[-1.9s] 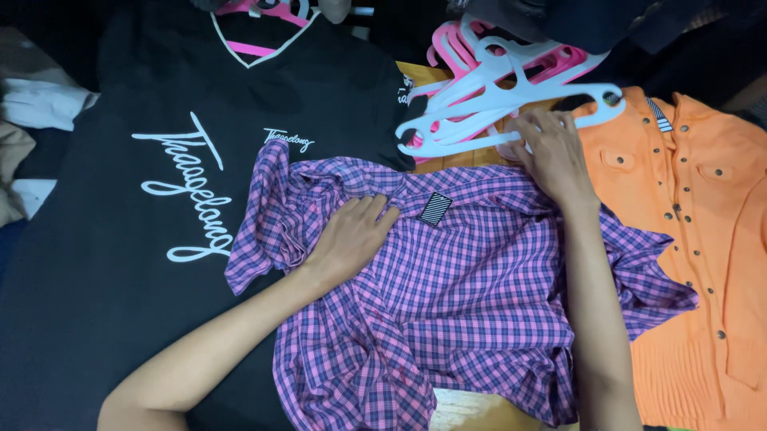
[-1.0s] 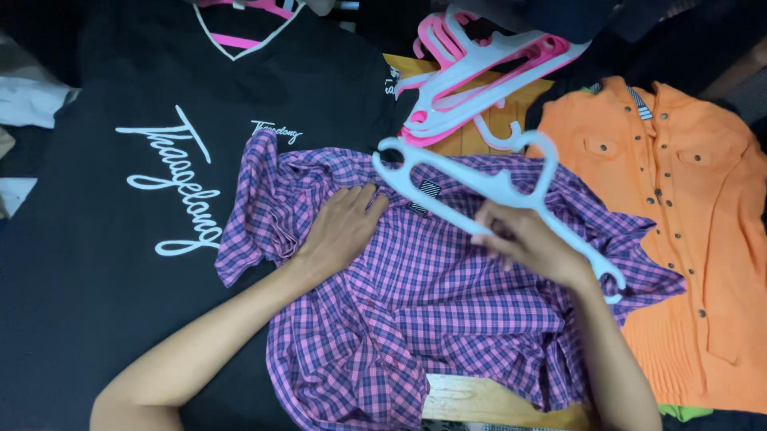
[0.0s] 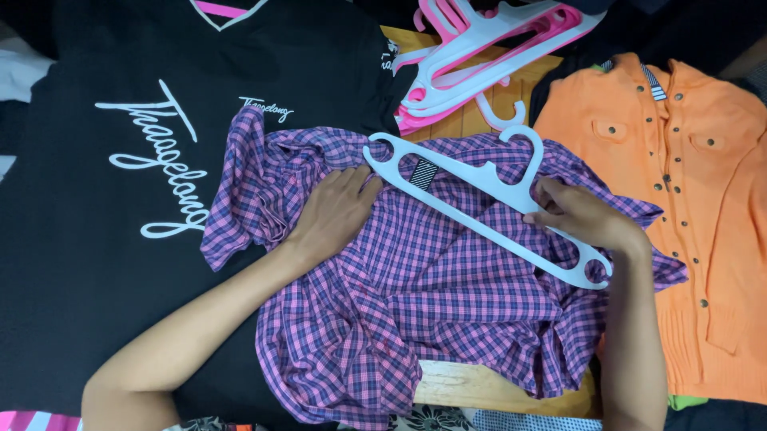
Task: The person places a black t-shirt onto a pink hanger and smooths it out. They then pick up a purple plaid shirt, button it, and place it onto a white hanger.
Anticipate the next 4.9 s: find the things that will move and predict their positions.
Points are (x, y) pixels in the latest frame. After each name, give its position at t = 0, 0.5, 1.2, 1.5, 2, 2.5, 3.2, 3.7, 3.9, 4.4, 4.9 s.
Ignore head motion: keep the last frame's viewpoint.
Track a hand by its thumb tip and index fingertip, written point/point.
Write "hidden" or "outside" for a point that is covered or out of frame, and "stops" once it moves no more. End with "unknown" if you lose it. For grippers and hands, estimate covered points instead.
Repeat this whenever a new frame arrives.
white plastic hanger: (499, 194) (553, 165) (525, 173) (506, 165) (490, 166) (501, 168) (491, 172) (475, 154) (472, 148) (465, 173) (464, 175)
purple plaid shirt: (424, 256) (423, 256) (428, 254) (431, 252) (430, 249) (430, 248) (435, 247) (439, 249) (438, 248) (428, 252) (432, 251)
left hand: (363, 194)/(376, 181) (360, 196)/(378, 175) (349, 141)/(393, 115) (375, 162)/(418, 132) (429, 195)/(444, 166) (302, 104)/(308, 122) (352, 149)/(364, 125) (350, 140)/(341, 133) (344, 138)/(336, 133) (348, 145)/(337, 140) (350, 149)/(339, 143)
right hand: (526, 217)/(545, 214) (597, 191)/(600, 173) (569, 196)/(569, 184) (544, 189)/(552, 178) (508, 179)/(517, 171) (515, 175)/(523, 168) (506, 180)/(510, 174) (580, 150)/(578, 139) (630, 136)/(616, 135) (577, 163)/(576, 167) (598, 153)/(604, 173)

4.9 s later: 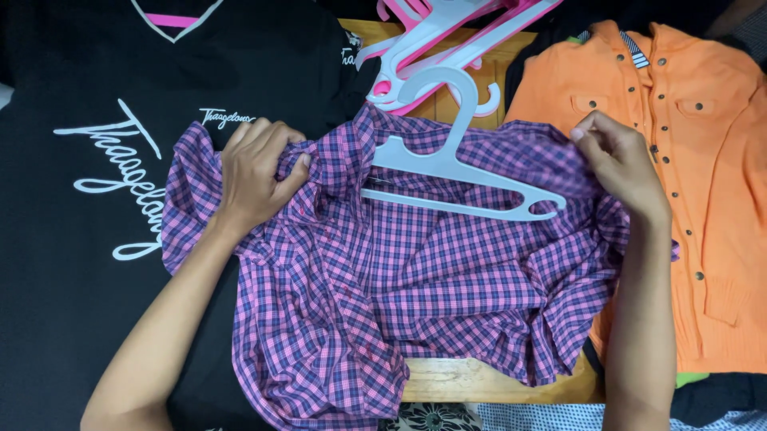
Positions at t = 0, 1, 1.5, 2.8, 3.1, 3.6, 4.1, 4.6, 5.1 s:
white plastic hanger: (431, 166) (432, 185) (433, 185) (420, 80) (423, 49) (414, 66) (402, 66) stops
purple plaid shirt: (404, 249) (404, 255) (404, 255) (407, 228) stops
left hand: (309, 152)/(300, 146) (316, 159)/(303, 157) (318, 161)/(303, 156) (282, 106)/(274, 101) (283, 80)/(280, 70) (310, 64)/(300, 57) (296, 67)/(287, 51) (362, 146)/(382, 118) (363, 137)/(369, 89)
right hand: (573, 130)/(581, 150) (514, 166)/(516, 160) (510, 152)/(513, 148) (598, 140)/(619, 153) (520, 186)/(543, 185) (461, 208)/(452, 190) (439, 221)/(429, 179) (433, 224)/(424, 192) (441, 230)/(432, 212)

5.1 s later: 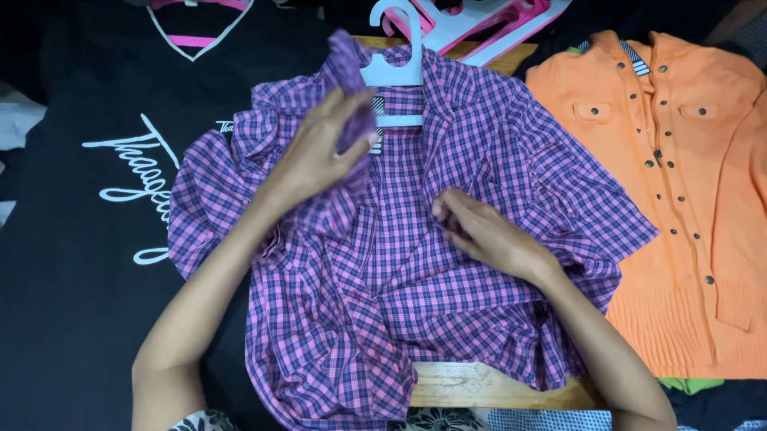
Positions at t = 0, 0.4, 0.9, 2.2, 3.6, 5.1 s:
left hand: (368, 146)/(374, 101) (358, 149)/(360, 120) (365, 200)/(362, 203) (389, 228)/(389, 222) (386, 214)/(389, 204) (384, 218)/(388, 208)
right hand: (445, 235)/(435, 217) (445, 231)/(435, 229) (447, 215)/(449, 205) (400, 229)/(397, 217) (399, 213)/(401, 205) (399, 215)/(401, 212)

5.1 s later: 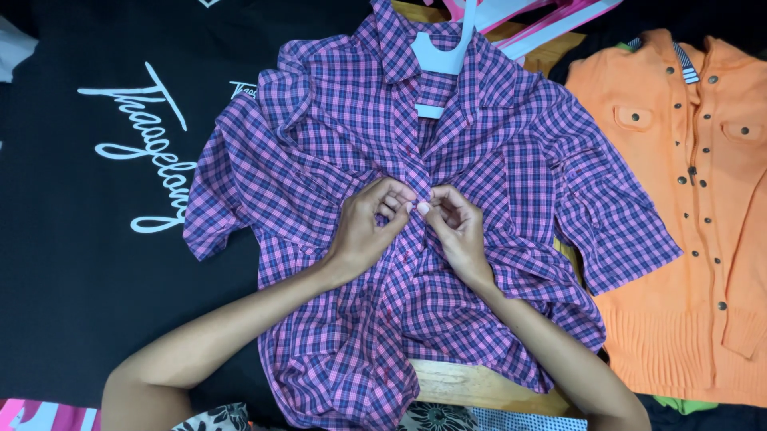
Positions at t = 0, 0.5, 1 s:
left hand: (407, 208)/(412, 198) (406, 207)/(412, 197) (402, 197)/(409, 182)

